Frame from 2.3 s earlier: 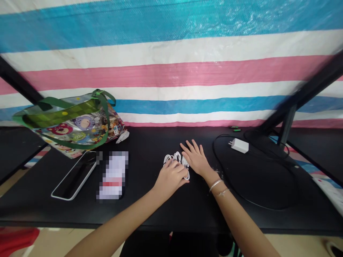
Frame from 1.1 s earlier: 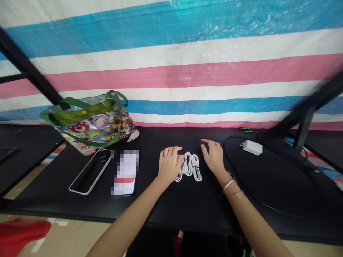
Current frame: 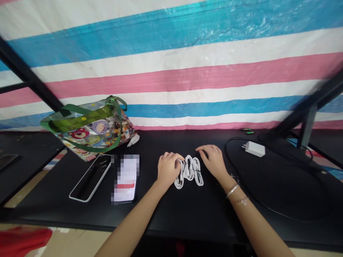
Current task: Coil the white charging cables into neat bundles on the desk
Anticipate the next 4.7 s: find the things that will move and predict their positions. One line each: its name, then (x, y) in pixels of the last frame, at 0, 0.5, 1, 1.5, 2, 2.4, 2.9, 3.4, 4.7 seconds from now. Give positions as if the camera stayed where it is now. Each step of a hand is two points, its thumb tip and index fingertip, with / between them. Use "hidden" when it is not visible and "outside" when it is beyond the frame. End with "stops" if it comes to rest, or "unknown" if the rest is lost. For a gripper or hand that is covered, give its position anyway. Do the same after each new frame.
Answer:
white charging cable: (189, 167) (189, 167) (190, 168) (191, 160) (190, 158) (187, 156) (185, 156) (184, 155) (167, 146)
left hand: (175, 161)/(182, 163) (179, 161)/(185, 162) (181, 163)/(186, 162) (188, 165)/(191, 160) (184, 161)/(188, 159) (180, 157)/(184, 156) (179, 158)/(182, 154) (180, 157)/(183, 154) (165, 146)/(167, 144)
right hand: (199, 150)/(193, 152) (190, 156)/(185, 153) (193, 155)/(189, 157) (195, 151)/(197, 152) (201, 148)/(194, 150) (209, 143)/(194, 148) (192, 154)/(192, 155) (185, 159)/(184, 161) (199, 154)/(198, 156)

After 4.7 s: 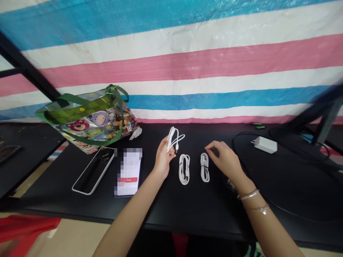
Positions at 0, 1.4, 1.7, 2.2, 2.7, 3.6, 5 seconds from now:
white charging cable: (173, 140) (194, 150) (195, 152) (189, 148) (189, 150) (196, 156) (199, 161)
left hand: (170, 140)/(172, 137) (189, 152)/(191, 148) (190, 154)/(191, 149) (187, 148)/(186, 142) (187, 153)/(186, 140) (192, 158)/(197, 155) (199, 162)/(203, 159)
right hand: (206, 148)/(205, 151) (206, 147)/(209, 147) (212, 149)/(213, 154) (210, 147)/(211, 150) (205, 147)/(203, 149) (197, 153)/(194, 153) (203, 149)/(194, 146)

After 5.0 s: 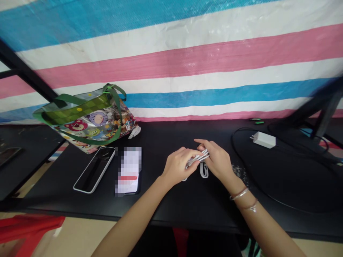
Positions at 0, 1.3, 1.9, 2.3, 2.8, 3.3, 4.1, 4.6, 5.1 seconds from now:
white charging cable: (197, 158) (200, 154) (199, 153) (198, 153) (197, 152) (198, 152) (196, 150) (185, 150) (179, 149)
left hand: (197, 159)/(200, 156) (198, 159)/(197, 160) (197, 157)/(194, 158) (199, 157)/(193, 158) (197, 157)/(191, 156) (194, 153)/(192, 154) (190, 151)/(190, 151) (180, 143)/(178, 142) (167, 136)/(166, 136)
right hand: (200, 146)/(192, 143) (202, 147)/(195, 145) (202, 146)/(198, 147) (199, 146)/(201, 146) (200, 144)/(205, 145) (202, 144)/(204, 146) (201, 145)/(196, 144) (200, 145)/(193, 149) (197, 150)/(192, 152)

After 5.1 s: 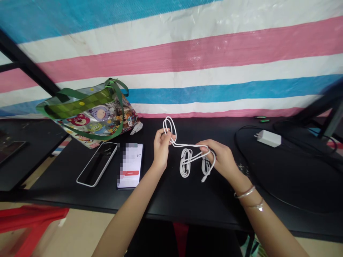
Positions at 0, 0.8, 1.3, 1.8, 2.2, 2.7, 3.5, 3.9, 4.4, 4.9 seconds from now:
white charging cable: (181, 145) (182, 143) (188, 138) (197, 136) (201, 138) (201, 138) (201, 135) (204, 134) (206, 138) (207, 139)
left hand: (170, 132)/(168, 132) (167, 132)/(167, 131) (162, 130)/(164, 130) (166, 128)/(168, 133) (175, 129)/(174, 137) (175, 130)/(173, 137) (164, 130)/(168, 133) (161, 131)/(164, 135) (156, 129)/(155, 136) (152, 126)/(152, 137)
right hand: (201, 146)/(195, 149) (203, 144)/(198, 146) (213, 136)/(213, 137) (237, 126)/(236, 132) (240, 125)/(243, 139) (234, 128)/(242, 137) (242, 126)/(247, 133) (252, 123)/(254, 131) (266, 132)/(274, 140) (266, 133)/(275, 145)

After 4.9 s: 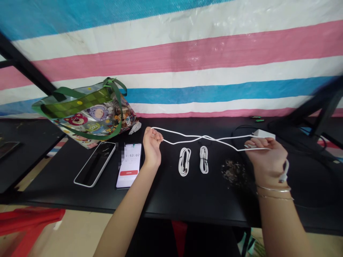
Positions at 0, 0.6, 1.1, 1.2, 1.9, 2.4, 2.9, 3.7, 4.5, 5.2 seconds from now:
white charging cable: (205, 138) (205, 172) (203, 174) (200, 171) (198, 171) (206, 176) (207, 182) stops
left hand: (151, 125)/(151, 137) (172, 130)/(170, 147) (192, 148)/(194, 151) (195, 150)/(197, 150) (199, 156)/(195, 157) (204, 169)/(207, 172) (204, 169)/(208, 172) (201, 166)/(208, 163) (209, 176)/(215, 176) (210, 177)/(216, 172)
right hand: (261, 132)/(270, 143) (239, 123)/(242, 135) (220, 131)/(215, 142) (215, 135)/(204, 143) (214, 133)/(209, 140) (214, 131)/(214, 138) (213, 133)/(213, 139) (219, 134)/(200, 143) (218, 129)/(209, 139) (209, 134)/(209, 137)

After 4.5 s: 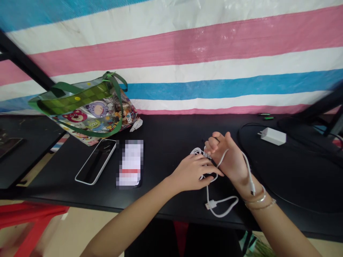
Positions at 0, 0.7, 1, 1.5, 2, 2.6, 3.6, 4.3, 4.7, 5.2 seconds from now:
white charging cable: (211, 183) (210, 184) (209, 182) (208, 183) (208, 184) (207, 185) (213, 187) (210, 186) (206, 177) (203, 172)
left hand: (213, 177)/(219, 177) (214, 178)/(221, 172) (212, 171)/(222, 169) (211, 169)/(219, 171) (211, 172)/(218, 171) (215, 179)/(219, 173) (212, 169)/(223, 170) (218, 170)/(215, 173) (211, 160)/(211, 164) (207, 156)/(208, 157)
right hand: (225, 128)/(215, 138) (215, 132)/(214, 136) (218, 132)/(217, 135) (211, 134)/(208, 140) (209, 135)/(207, 141) (209, 135)/(204, 141) (211, 134)/(205, 137) (206, 136)/(204, 141) (203, 140)/(202, 143) (202, 140)/(201, 143)

